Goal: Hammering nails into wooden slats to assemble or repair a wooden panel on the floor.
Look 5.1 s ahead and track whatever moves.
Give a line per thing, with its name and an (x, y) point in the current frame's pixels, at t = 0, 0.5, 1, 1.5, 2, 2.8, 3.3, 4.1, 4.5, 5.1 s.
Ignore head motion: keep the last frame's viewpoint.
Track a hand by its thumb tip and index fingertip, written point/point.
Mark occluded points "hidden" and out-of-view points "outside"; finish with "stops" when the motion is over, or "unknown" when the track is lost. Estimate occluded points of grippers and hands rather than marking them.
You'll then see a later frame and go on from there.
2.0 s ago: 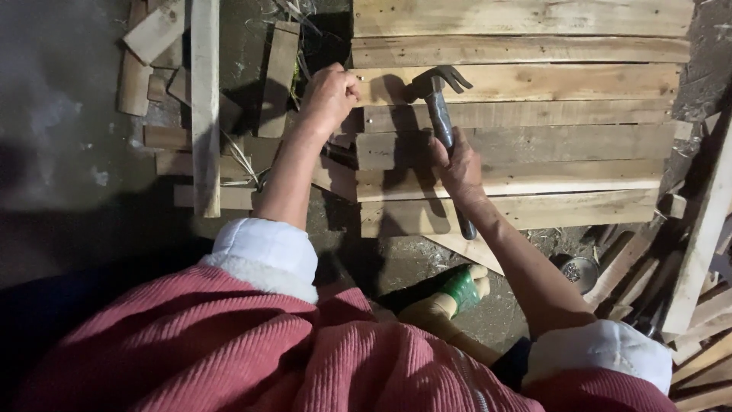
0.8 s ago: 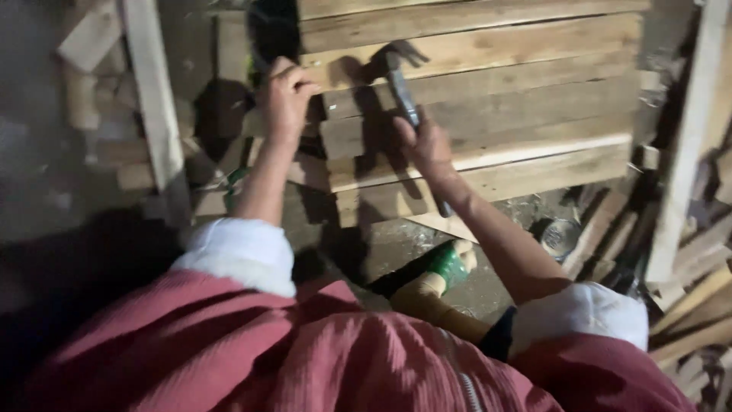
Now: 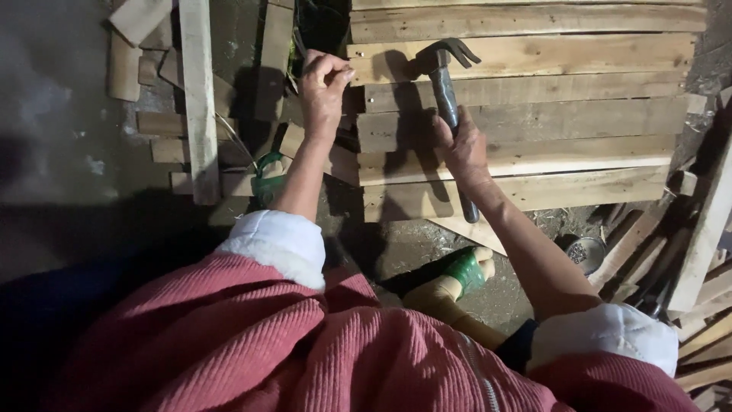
claw hammer: (448, 111) (449, 111) (448, 110) (425, 114) (411, 110) (413, 103) (416, 111) (407, 108) (401, 117) (433, 110)
small steel nail: (350, 72) (354, 72) (354, 74) (350, 77) (343, 76) (347, 79) (347, 83) (356, 87) (356, 91) (364, 85)
left hand: (352, 73)/(348, 71) (354, 76)/(350, 78) (354, 73)/(350, 78) (352, 80)/(348, 80) (354, 76)/(350, 81) (357, 81)/(351, 78) (348, 89)/(353, 81) (359, 89)/(348, 86) (357, 86)/(350, 86) (361, 89)/(354, 92)
right hand: (438, 120)/(448, 121) (437, 120)/(448, 122) (437, 121)/(445, 124) (414, 129)/(429, 121) (403, 128)/(424, 101) (404, 123)/(421, 103) (408, 129)/(426, 111) (397, 127)/(417, 112) (392, 132)/(415, 110) (408, 130)/(433, 104)

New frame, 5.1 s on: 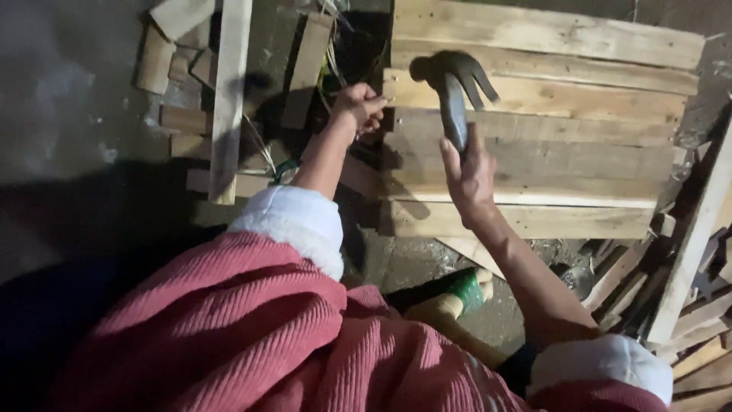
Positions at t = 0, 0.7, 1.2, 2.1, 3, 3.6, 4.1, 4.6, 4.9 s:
claw hammer: (455, 124) (464, 130) (462, 132) (456, 130) (469, 131) (424, 126) (478, 123) stops
left hand: (383, 97)/(375, 99) (382, 87)/(377, 95) (382, 77)/(376, 76) (391, 80)/(387, 68) (387, 78)/(386, 65) (379, 75)/(385, 67) (383, 73)/(379, 84) (391, 67)/(386, 85) (388, 65)/(384, 77)
right hand: (431, 140)/(455, 118) (454, 136)/(459, 142) (452, 139)/(463, 139) (443, 143)/(452, 133) (451, 145)/(469, 125) (423, 142)/(435, 128) (466, 135)/(477, 129) (463, 133)/(471, 136) (466, 131)/(473, 128)

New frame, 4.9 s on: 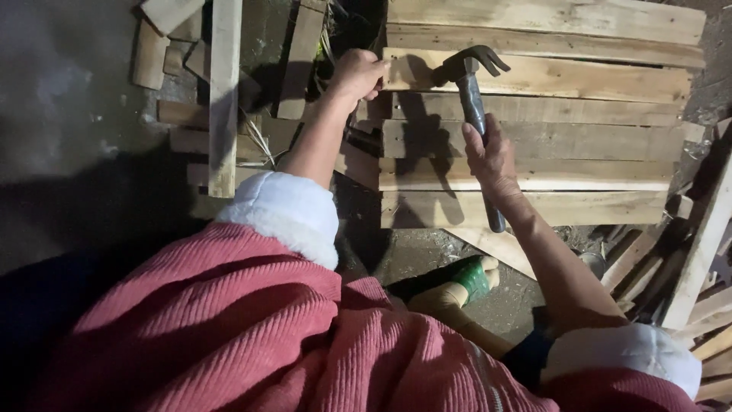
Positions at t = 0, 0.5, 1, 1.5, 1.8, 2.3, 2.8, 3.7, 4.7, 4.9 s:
claw hammer: (476, 120) (467, 122) (449, 120) (414, 105) (425, 103) (421, 98) (435, 87) (439, 114) (458, 94) (483, 89)
wooden slat panel: (533, 110) (533, 110) (533, 110) (533, 110) (533, 110) (533, 110) (533, 110) (524, 113) (517, 104) (497, 110)
left hand: (385, 63)/(382, 75) (381, 74)/(378, 78) (381, 94)/(369, 98) (400, 126)/(378, 112) (387, 122)/(380, 115) (394, 125)/(367, 95) (398, 120)/(378, 94) (362, 104)/(367, 92) (414, 120)/(406, 119) (424, 94)/(420, 96)
right hand: (464, 129)/(473, 126) (460, 134)/(467, 130) (438, 135)/(459, 114) (394, 110)/(397, 76) (400, 109)/(400, 81) (413, 115)/(420, 84) (430, 108)/(436, 81) (425, 126)/(425, 128) (441, 105)/(442, 106) (466, 96)/(466, 97)

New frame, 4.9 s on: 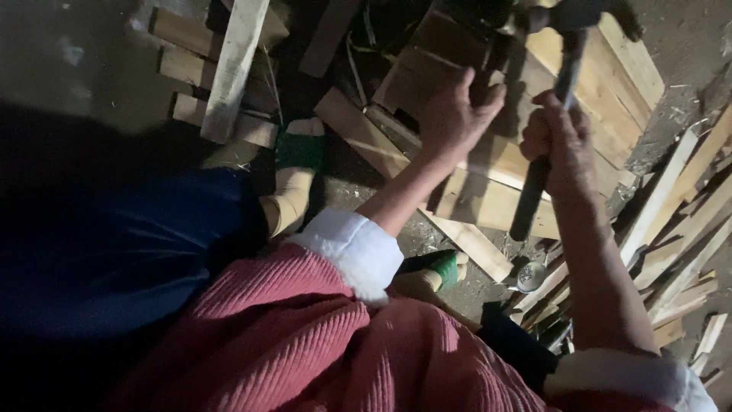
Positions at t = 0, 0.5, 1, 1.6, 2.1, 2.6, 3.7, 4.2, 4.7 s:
claw hammer: (558, 101) (584, 95) (545, 132) (505, 168) (507, 174) (496, 176) (501, 180) stops
wooden slat panel: (532, 120) (531, 113) (534, 114) (568, 149) stops
left hand: (501, 87)/(485, 86) (534, 96)/(508, 58) (437, 77)/(411, 72) (434, 26)/(418, 29) (438, 27)/(424, 23) (436, 22)/(412, 21) (418, 19)/(413, 17) (428, 11)/(405, 12) (463, 26)/(449, 35)
right hand: (549, 104)/(544, 104) (580, 96)/(568, 99) (532, 135)/(525, 136) (482, 166)/(473, 165) (475, 182)/(471, 178) (466, 184)/(466, 182) (538, 282)/(532, 287) (518, 278)/(522, 270) (524, 274)/(530, 271)

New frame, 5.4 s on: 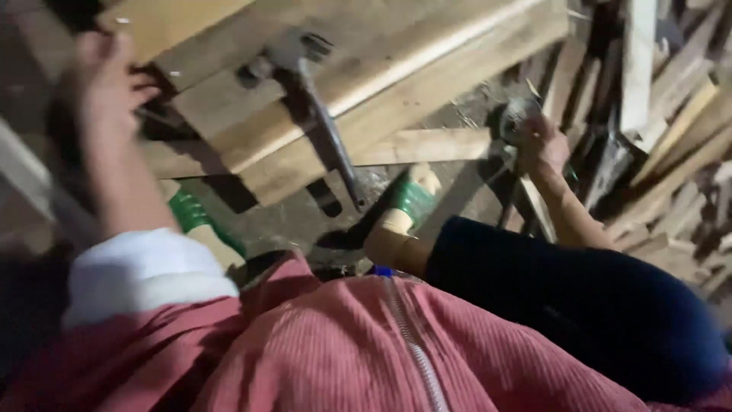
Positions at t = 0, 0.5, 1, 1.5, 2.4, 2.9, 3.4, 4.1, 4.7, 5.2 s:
few small steel nails: hidden hidden hidden hidden hidden hidden hidden hidden (541, 127) (479, 34)
left hand: (122, 34)/(120, 39) (116, 29)/(115, 39) (112, 25)/(117, 29) (110, 16)/(117, 17) (121, 19)/(126, 17) (125, 17)/(131, 16) (125, 22)/(131, 20) (127, 17)/(131, 16) (126, 17)/(131, 18) (127, 21)/(105, 11)
right hand: (522, 135)/(525, 128) (527, 132)/(532, 122) (533, 128)/(534, 117) (524, 126)/(533, 122) (532, 126)/(532, 128) (518, 133)/(523, 134) (529, 131)/(533, 129) (536, 128)/(539, 129) (536, 126)/(538, 118) (472, 39)/(468, 34)

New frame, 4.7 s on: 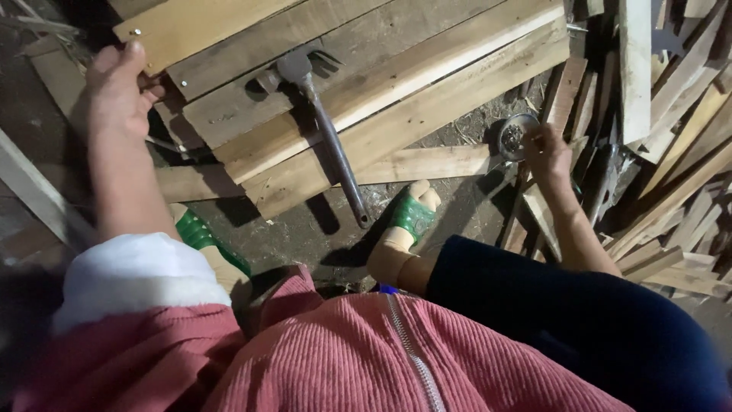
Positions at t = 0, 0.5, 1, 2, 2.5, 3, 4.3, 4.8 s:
claw hammer: (324, 121) (324, 121) (324, 121) (324, 121) (324, 121) (321, 123) (179, 66) (185, 67)
few small steel nails: (531, 142) (465, 58) (125, 31) (97, 43) (93, 52) (127, 50) (116, 48) (114, 56)
left hand: (135, 46)/(139, 47) (136, 50)/(116, 41) (127, 51)/(89, 35) (90, 51)/(76, 38) (93, 49)/(88, 45) (131, 49)/(124, 61) (115, 55)/(114, 60) (120, 59)/(109, 59)
right hand: (526, 142)/(528, 134) (458, 63)/(455, 58) (131, 27)/(125, 22) (111, 30)/(109, 29) (106, 39)/(84, 9) (303, 126)/(322, 113) (180, 92)/(161, 48) (189, 88)/(175, 47)

